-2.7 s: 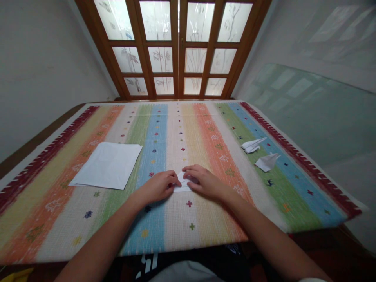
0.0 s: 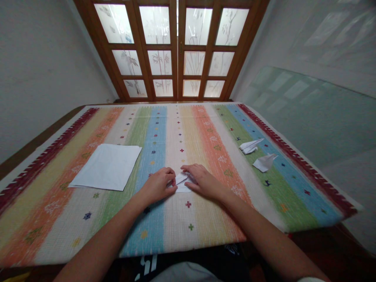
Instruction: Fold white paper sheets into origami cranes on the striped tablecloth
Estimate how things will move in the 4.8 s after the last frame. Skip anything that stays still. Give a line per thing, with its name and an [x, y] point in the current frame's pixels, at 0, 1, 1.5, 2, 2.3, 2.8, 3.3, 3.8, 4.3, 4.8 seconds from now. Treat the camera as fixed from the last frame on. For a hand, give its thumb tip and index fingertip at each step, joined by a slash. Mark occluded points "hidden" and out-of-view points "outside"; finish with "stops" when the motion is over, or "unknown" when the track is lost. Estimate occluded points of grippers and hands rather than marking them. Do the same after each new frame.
partly folded white paper crane: [182, 183] [183, 182] [185, 175] [183, 179] stops
left hand: [175, 187]/[174, 189] [177, 186]/[181, 184] [179, 179]/[180, 181] [178, 191]/[179, 187] [181, 186]/[178, 186] [181, 182]/[179, 183] [178, 175]/[180, 168] [173, 181]/[180, 180] [173, 179]/[177, 183] [174, 184]/[176, 186]
right hand: [187, 183]/[180, 172] [188, 180]/[183, 175] [192, 174]/[189, 173] [188, 190]/[190, 187] [189, 189]/[191, 187] [190, 177]/[185, 177] [187, 173]/[182, 171] [189, 177]/[186, 179] [189, 182]/[185, 185] [186, 185]/[185, 187]

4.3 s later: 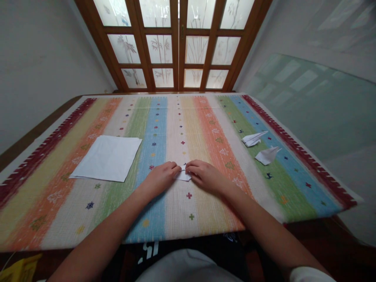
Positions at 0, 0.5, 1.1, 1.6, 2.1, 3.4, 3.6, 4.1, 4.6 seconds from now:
partly folded white paper crane: [183, 173] [183, 172] [182, 171] [181, 171] [185, 170] [187, 163] stops
left hand: [174, 171]/[178, 175] [175, 176]/[176, 178] [175, 174]/[177, 175] [171, 173]/[175, 176] [183, 177]/[184, 176] [184, 167]/[186, 167] [181, 160]/[183, 162] [184, 162]/[188, 163] [184, 162]/[188, 161]
right hand: [189, 174]/[185, 177] [186, 177]/[186, 179] [189, 173]/[185, 170] [187, 172]/[182, 174] [189, 172]/[187, 171] [200, 159]/[205, 167] [188, 167]/[189, 168] [187, 161]/[194, 161] [187, 162]/[188, 163]

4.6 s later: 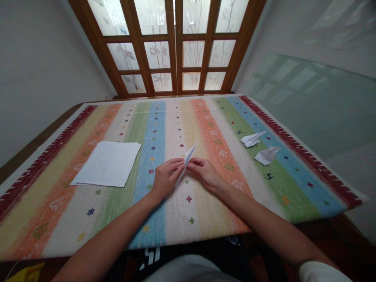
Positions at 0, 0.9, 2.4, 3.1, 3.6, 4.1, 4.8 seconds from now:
left hand: [183, 166]/[187, 164] [184, 167]/[185, 166] [183, 167]/[182, 166] [179, 165]/[175, 161] [184, 169]/[181, 162] [181, 166]/[180, 165] [181, 166]/[179, 162]
right hand: [186, 165]/[187, 166] [188, 165]/[185, 166] [185, 165]/[185, 166] [187, 164]/[192, 159] [187, 167]/[189, 161] stops

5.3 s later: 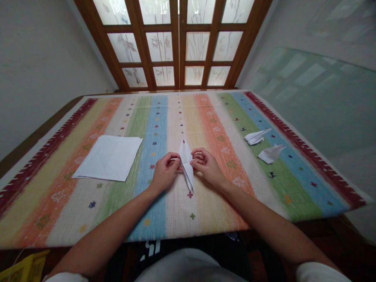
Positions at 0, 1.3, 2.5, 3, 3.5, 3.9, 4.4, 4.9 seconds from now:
left hand: [182, 160]/[181, 160] [184, 163]/[183, 160] [187, 164]/[185, 162] [186, 165]/[184, 162] [185, 164]/[181, 161] [186, 166]/[176, 155] [187, 166]/[178, 152] [187, 166]/[182, 160]
right hand: [189, 163]/[193, 156] [189, 162]/[188, 160] [188, 164]/[190, 161] [188, 166]/[187, 162] [188, 163]/[187, 161] [188, 164]/[187, 162] [189, 163]/[190, 158] [188, 164]/[188, 161]

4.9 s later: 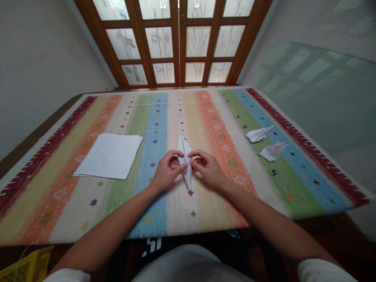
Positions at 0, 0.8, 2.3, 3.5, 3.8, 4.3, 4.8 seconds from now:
left hand: [188, 164]/[183, 158] [187, 164]/[179, 157] [183, 160]/[175, 152] [186, 162]/[180, 162] [185, 162]/[184, 159] [183, 161]/[180, 161] [184, 162]/[177, 161]
right hand: [189, 162]/[188, 159] [190, 161]/[190, 158] [191, 159]/[192, 156] [191, 159]/[195, 158] [191, 159]/[194, 158] stops

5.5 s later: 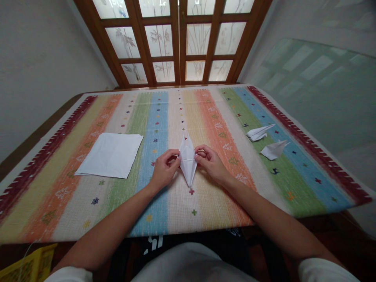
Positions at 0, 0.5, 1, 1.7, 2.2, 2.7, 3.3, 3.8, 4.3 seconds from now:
left hand: [182, 158]/[182, 156] [184, 160]/[185, 159] [183, 159]/[181, 156] [183, 160]/[183, 157] [190, 167]/[187, 158] [181, 159]/[178, 151] [184, 162]/[183, 158] [185, 163]/[185, 150] [183, 160]/[180, 159]
right hand: [193, 157]/[195, 154] [189, 161]/[188, 160] [191, 160]/[192, 146] [193, 161]/[191, 156] [189, 163]/[191, 159] [192, 159]/[194, 151] [193, 162]/[191, 156] [196, 156]/[192, 146] [195, 159]/[191, 153]

